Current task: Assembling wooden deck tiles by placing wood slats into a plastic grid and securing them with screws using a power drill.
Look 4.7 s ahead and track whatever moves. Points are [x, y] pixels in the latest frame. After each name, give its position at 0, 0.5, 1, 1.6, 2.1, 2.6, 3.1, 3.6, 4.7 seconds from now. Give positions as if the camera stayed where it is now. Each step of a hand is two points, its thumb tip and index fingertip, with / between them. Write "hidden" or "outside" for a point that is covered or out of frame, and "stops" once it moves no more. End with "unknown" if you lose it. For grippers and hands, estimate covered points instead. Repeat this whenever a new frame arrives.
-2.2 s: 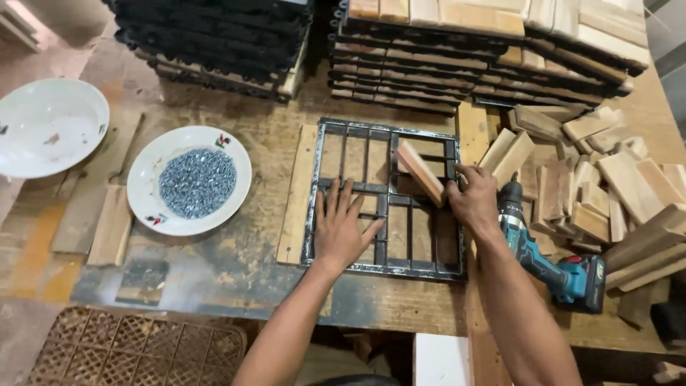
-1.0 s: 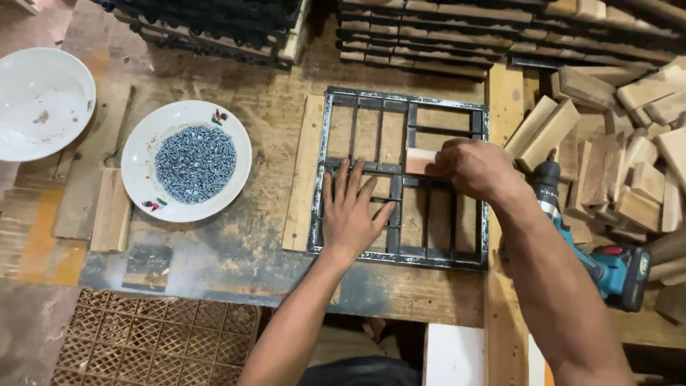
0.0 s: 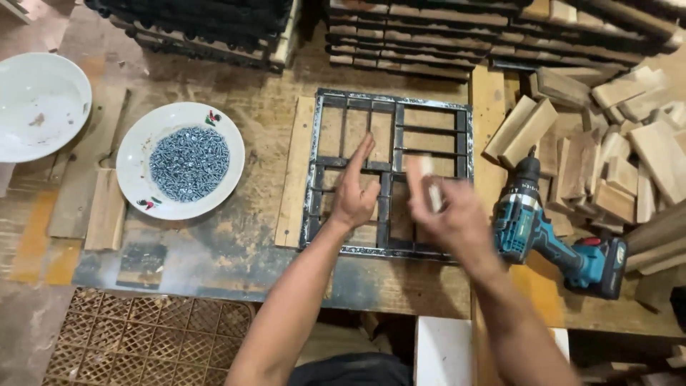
red-streaked wood slat: [424, 184] [404, 201] [409, 209] [406, 210] [404, 210] [409, 218] stops
pale grained wood slat: [530, 133] [530, 133] [530, 133] [541, 108] [430, 202] [431, 207] [432, 214] stops
light tan wood slat: [510, 127] [510, 127] [510, 127] [510, 127] [510, 127] [510, 127] [510, 117] [493, 165] [430, 282]
left hand: [371, 184]/[370, 135] [384, 190]/[393, 151] [427, 175]/[414, 148] [441, 185]/[425, 160] [397, 185]/[411, 155] [432, 186]/[424, 171] [440, 184]/[424, 170] [434, 182]/[425, 169] [421, 185]/[426, 172]
right hand: [411, 203]/[423, 182] [392, 211]/[403, 208] [438, 199]/[440, 194] [539, 121]/[546, 108] [415, 224]/[443, 198] [415, 242]/[423, 223] [478, 150]/[502, 139] [506, 186]/[494, 169] [455, 289]/[443, 263]

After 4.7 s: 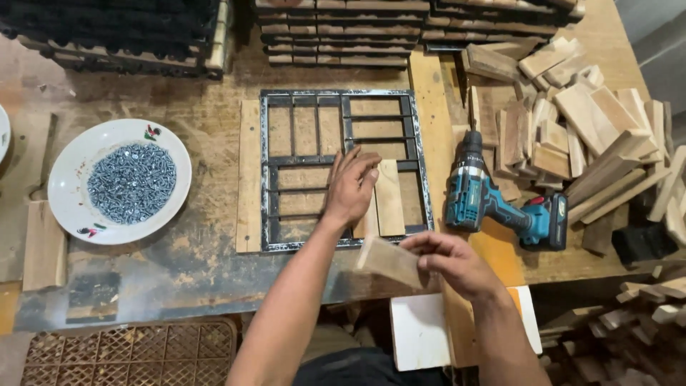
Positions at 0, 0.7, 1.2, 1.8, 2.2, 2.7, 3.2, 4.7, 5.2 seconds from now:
beige wood slat: hidden hidden hidden [630, 159] [631, 151] [458, 154] [419, 187] [416, 190] [411, 192]
greyish wood slat: hidden hidden hidden hidden hidden [394, 211] [320, 166] [314, 173] [302, 174]
teal cordless drill: [496, 206] [496, 206] [501, 206] [512, 221] stops
left hand: [376, 171]/[380, 158] [384, 184]/[383, 170] [385, 183]/[383, 168] [386, 181]/[384, 168] [385, 180]/[384, 167] [398, 187]/[395, 160] [353, 186]/[321, 173] [326, 186]/[329, 174] [380, 204]/[362, 164]
right hand: [420, 265]/[406, 243] [395, 305]/[386, 293] [529, 217]/[530, 179] [543, 211]/[549, 182] [610, 159]/[626, 150] [475, 133]/[487, 145] [405, 174]/[427, 150] [406, 200]/[410, 182] [403, 201]/[407, 181]

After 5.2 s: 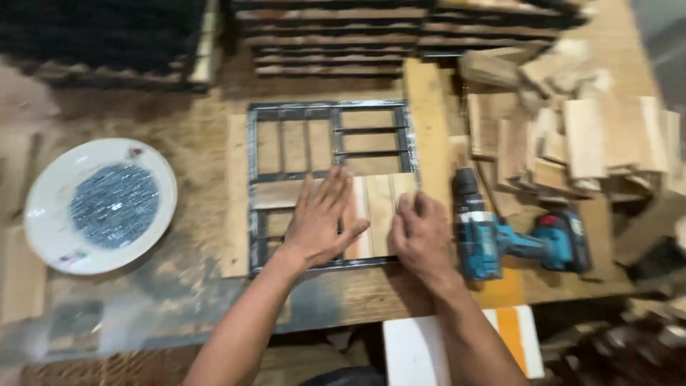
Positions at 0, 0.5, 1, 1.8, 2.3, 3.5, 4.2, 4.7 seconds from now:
smooth light wood slat: [585, 139] [585, 135] [510, 155] [423, 201] [376, 345] hidden hidden hidden
orange-tan wood slat: hidden hidden [608, 135] [608, 135] [608, 135] [602, 131] [431, 211] [329, 227]
reddish brown wood slat: hidden hidden hidden hidden hidden hidden [462, 179] [235, 213]
left hand: [370, 225]/[352, 182] [395, 226]/[359, 174] [392, 225]/[359, 172] [389, 223]/[362, 173] [364, 212]/[362, 173] [386, 226]/[367, 187] [414, 221]/[383, 174] [269, 197]/[261, 202]
right hand: [396, 219]/[400, 197] [571, 169]/[589, 160] [529, 181]/[546, 167] [407, 219]/[437, 195] [401, 358]/[388, 335] [571, 182]/[612, 142] [447, 228]/[441, 215] [359, 233]/[357, 212]

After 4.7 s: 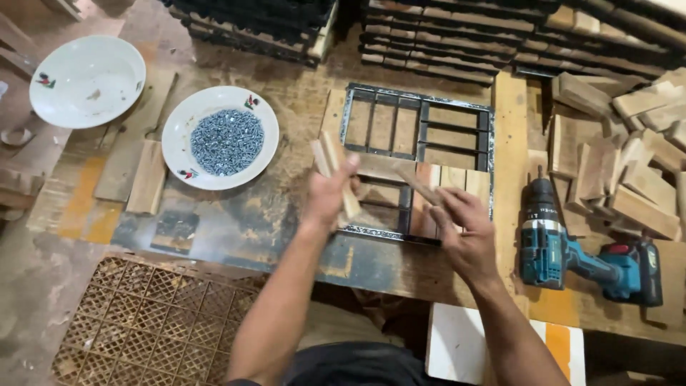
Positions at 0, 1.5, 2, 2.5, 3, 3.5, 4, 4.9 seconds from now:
orange-tan wood slat: [420, 186] [381, 186] stops
reddish brown wood slat: [325, 166] [388, 200] [368, 214] [374, 215] [380, 216] stops
yellowish wood slat: [339, 174] [331, 197] [329, 209] [357, 208] [435, 176] [412, 122] stops
left hand: [360, 158]/[347, 163] [370, 201]/[354, 181] [346, 224]/[324, 200] [364, 188]/[382, 170] [393, 197]/[353, 155] [398, 186]/[379, 151] [388, 160]/[386, 131] [438, 138]/[406, 103]
right hand: [432, 208]/[435, 188] [394, 222]/[408, 178] [366, 227]/[365, 212] [372, 250]/[382, 200] [433, 203]/[442, 190] [395, 141]/[410, 137] [403, 158]/[408, 143] [600, 236]/[641, 164]

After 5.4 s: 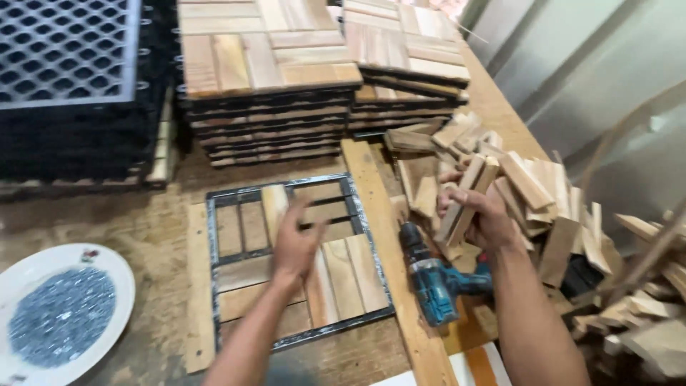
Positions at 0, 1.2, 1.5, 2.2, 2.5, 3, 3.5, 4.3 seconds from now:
cream wood slat: [459, 198] [233, 223] [232, 223] [232, 223] [232, 223] [253, 217] stops
golden brown wood slat: [475, 200] [321, 230] [319, 229] [313, 230] [317, 198] [326, 225] [314, 228] [222, 223]
left hand: [329, 224]/[311, 199] [244, 239]/[230, 221] [243, 240]/[229, 222] [241, 241]/[229, 223] [240, 240]/[227, 224] [274, 229]/[246, 217] [272, 226]/[247, 212] [215, 229]/[211, 209]
right hand: [458, 188]/[446, 193] [345, 230]/[318, 231] [318, 237]/[322, 233] [319, 242]/[304, 242] [329, 178]/[332, 163] [319, 233]/[321, 213] [299, 237]/[305, 209] [227, 271]/[226, 242]

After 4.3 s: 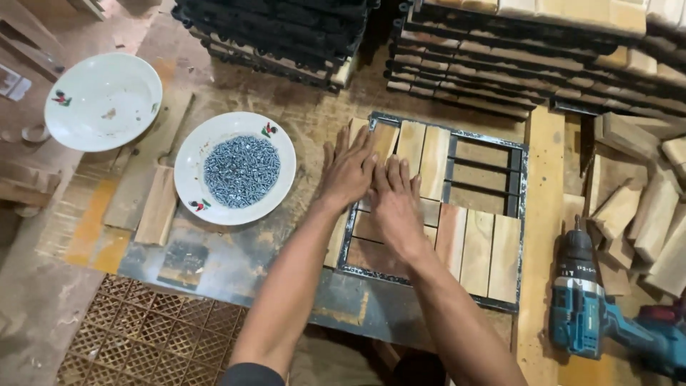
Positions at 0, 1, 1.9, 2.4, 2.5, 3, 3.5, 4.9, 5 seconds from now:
tan wood slat: [656, 212] [656, 212] [670, 218] [558, 197] [493, 196] [477, 198] [491, 200] [473, 198] [473, 198]
brown wood slat: hidden hidden hidden [636, 198] [636, 198] [636, 198] [636, 198] [475, 172] [476, 173]
left hand: [376, 151]/[375, 129] [395, 138]/[396, 114] [511, 238]/[478, 182] [447, 175]/[448, 154] [443, 173]/[440, 149] [444, 182]/[455, 161] [474, 214]/[475, 189] [480, 200]/[458, 155] [478, 202]/[459, 161]
right hand: [370, 195]/[378, 167] [374, 196]/[382, 168] [625, 250]/[644, 249] [582, 222]/[587, 206] [528, 210]/[533, 192] [499, 221]/[480, 207] [453, 234]/[476, 199] [495, 198]/[488, 182] [488, 202]/[488, 180]

